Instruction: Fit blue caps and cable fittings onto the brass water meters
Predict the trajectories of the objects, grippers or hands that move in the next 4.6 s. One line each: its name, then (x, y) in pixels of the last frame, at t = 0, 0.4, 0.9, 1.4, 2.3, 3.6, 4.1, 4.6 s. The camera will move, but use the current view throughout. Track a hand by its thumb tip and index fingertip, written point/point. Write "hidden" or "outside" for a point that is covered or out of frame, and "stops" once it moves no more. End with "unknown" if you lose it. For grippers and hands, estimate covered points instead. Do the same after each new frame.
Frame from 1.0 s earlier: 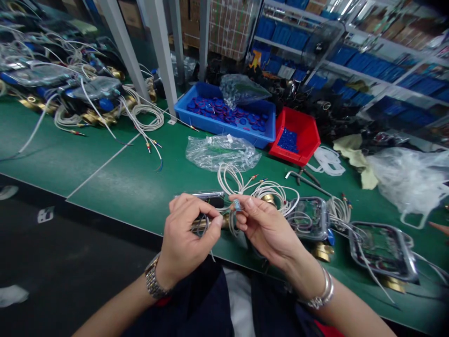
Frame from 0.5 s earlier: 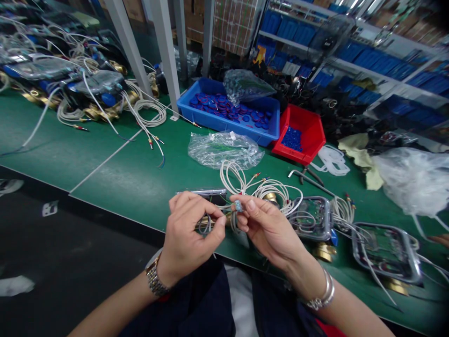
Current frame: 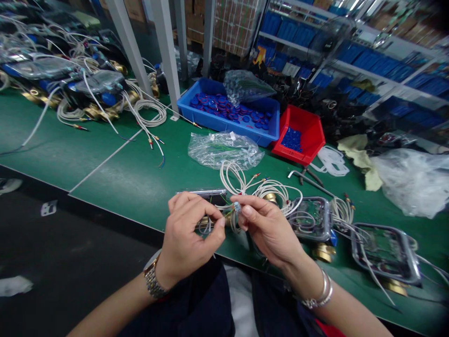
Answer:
brass water meter with blue cap and coiled cables: (214, 208) (214, 208) (214, 208) (214, 208) (214, 208) (208, 215) (205, 234) (205, 236)
small blue-clear wire seal: (236, 207) (236, 207) (234, 209) (234, 211) (234, 213) (218, 217) hidden hidden
left hand: (219, 218)/(218, 224) (219, 218)/(218, 224) (221, 219)/(221, 225) (218, 223)/(218, 230) (225, 223)/(223, 222) (213, 214)/(223, 206) (209, 225)/(211, 224) (207, 210)/(213, 208)
right hand: (240, 207)/(233, 200) (240, 207)/(232, 201) (240, 205)/(229, 202) (238, 210)/(228, 204) (239, 211)/(228, 206) (216, 225)/(221, 217) (234, 219)/(215, 225) unknown

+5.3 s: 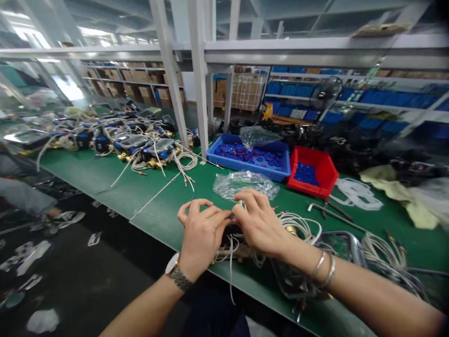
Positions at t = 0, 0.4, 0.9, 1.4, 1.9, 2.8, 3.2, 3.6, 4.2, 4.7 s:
small blue-clear wire seal: hidden hidden hidden hidden hidden hidden (247, 175) (270, 128) (232, 170) (221, 207)
left hand: (231, 218)/(235, 218) (230, 217)/(234, 217) (234, 217)/(237, 218) (234, 219)/(234, 225) (232, 220)/(235, 220) (219, 229)/(215, 210) (217, 231)/(214, 212) (218, 235)/(215, 213) stops
right hand: (234, 216)/(234, 219) (236, 215)/(237, 218) (237, 217)/(237, 218) (236, 220)/(235, 219) (236, 217)/(238, 220) (257, 188)/(254, 180) (247, 177)/(248, 179) (268, 124)/(265, 130) (234, 167)/(235, 167) (222, 204)/(221, 206)

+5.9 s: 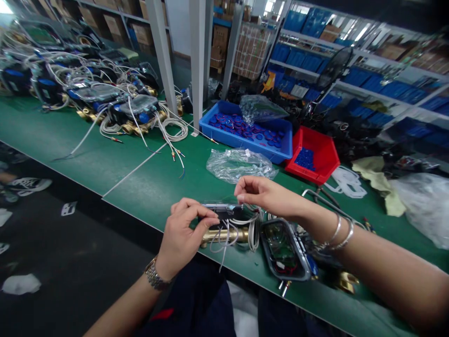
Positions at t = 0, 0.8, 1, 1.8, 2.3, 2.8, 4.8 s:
small blue-clear wire seal: (238, 199) (256, 212) (264, 220) (242, 227) (241, 227) (240, 230) (225, 215)
left hand: (213, 217)/(213, 219) (220, 226)/(219, 221) (222, 227)/(223, 224) (228, 234)/(229, 236) (229, 234)/(230, 238) (231, 235)/(232, 237) unknown
right hand: (236, 197)/(238, 197) (256, 208)/(255, 203) (265, 217)/(256, 213) (248, 227)/(238, 218) (245, 230)/(239, 218) (243, 236)/(237, 223) (224, 222)/(230, 218)

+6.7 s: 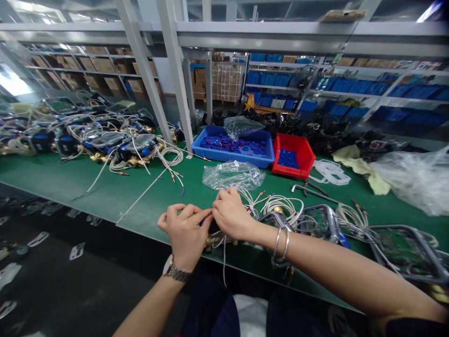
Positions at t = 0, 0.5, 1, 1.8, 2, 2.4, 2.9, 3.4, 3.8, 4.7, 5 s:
brass water meter with blue cap and coiled cables: (214, 232) (216, 220) (169, 196) (162, 199) stops
brass water meter with blue cap and coiled cables: (277, 232) (277, 232) (283, 233) (253, 227) (252, 224) (249, 222) (252, 225) (253, 226) (253, 226) (265, 230) (267, 232)
small blue-clear wire seal: hidden hidden hidden hidden hidden (227, 151) (258, 153) (261, 197) (263, 199) (250, 202) (258, 205)
left hand: (209, 211)/(211, 212) (212, 221)/(210, 205) (195, 208)/(188, 191) (243, 231)/(256, 213) (244, 230)/(256, 212) (242, 231)/(254, 212) (240, 229)/(251, 211) (239, 228)/(243, 207) (240, 228)/(243, 207) (257, 222)/(258, 227) (263, 226)/(259, 227)
right hand: (213, 208)/(217, 217) (262, 193)/(258, 191) (305, 234)/(287, 212) (246, 171)/(241, 171) (229, 169)/(224, 169) (226, 150)/(227, 152) (261, 150)/(262, 152) (261, 196)/(261, 198) (264, 197)/(264, 200) (253, 204)/(245, 206) (252, 204)/(247, 207)

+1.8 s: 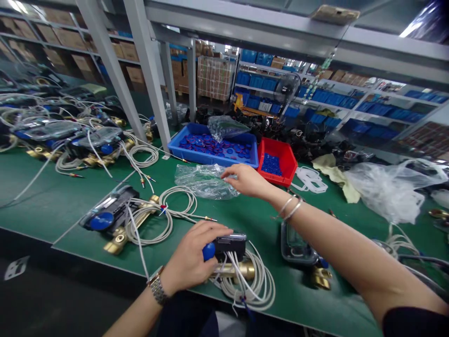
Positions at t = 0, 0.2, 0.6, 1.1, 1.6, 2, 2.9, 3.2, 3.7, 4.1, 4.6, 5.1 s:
brass water meter with blue cap and coiled cables: (228, 255) (227, 250) (223, 246) (227, 250) (229, 251) (229, 250) (242, 259) (244, 263) (236, 253) stops
small blue-clear wire seal: hidden hidden (207, 155) (239, 162) (241, 213) (243, 215) (227, 219) (236, 224) (256, 238) (260, 245) (261, 243) (256, 248)
left hand: (217, 257)/(234, 235) (218, 254)/(233, 233) (217, 255)/(232, 232) (214, 253)/(228, 230) (214, 250)/(219, 225) (215, 250)/(220, 225) (234, 248)/(234, 252) (240, 253)/(236, 253) (240, 272)/(244, 276) (236, 268)/(241, 270) (237, 255)/(241, 254) (235, 258)/(238, 262)
right hand: (226, 180)/(221, 180) (209, 175)/(203, 175) (206, 155)/(207, 156) (243, 159)/(244, 162) (241, 213)/(240, 214) (244, 213)/(244, 215) (231, 222)/(223, 223) (230, 222)/(225, 225) (257, 233)/(249, 235) (262, 250)/(262, 244) (265, 244)/(256, 229) (260, 248)/(249, 236)

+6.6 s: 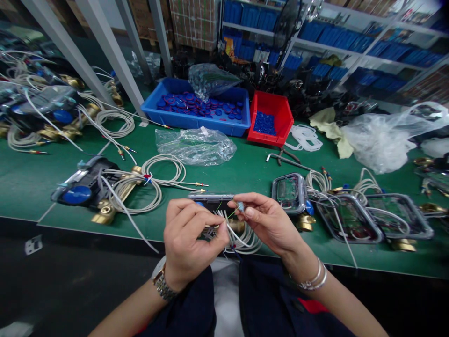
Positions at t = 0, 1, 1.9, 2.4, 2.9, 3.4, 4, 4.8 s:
brass water meter with blue cap and coiled cables: (215, 209) (215, 209) (229, 224) (224, 215) (220, 217) (225, 216) (218, 217) (228, 217)
small blue-clear wire seal: (241, 207) (229, 209) (233, 211) (229, 202) (225, 195) (228, 195) (228, 197) (229, 200)
left hand: (220, 221)/(223, 225) (223, 211)/(230, 201) (224, 213)/(233, 208) unknown
right hand: (243, 212)/(236, 198) (228, 217)/(231, 185) (237, 213)/(237, 215) (230, 198)/(235, 203) (223, 195)/(225, 195) (229, 190)/(230, 199) (227, 206)/(226, 201) (233, 195)/(234, 206)

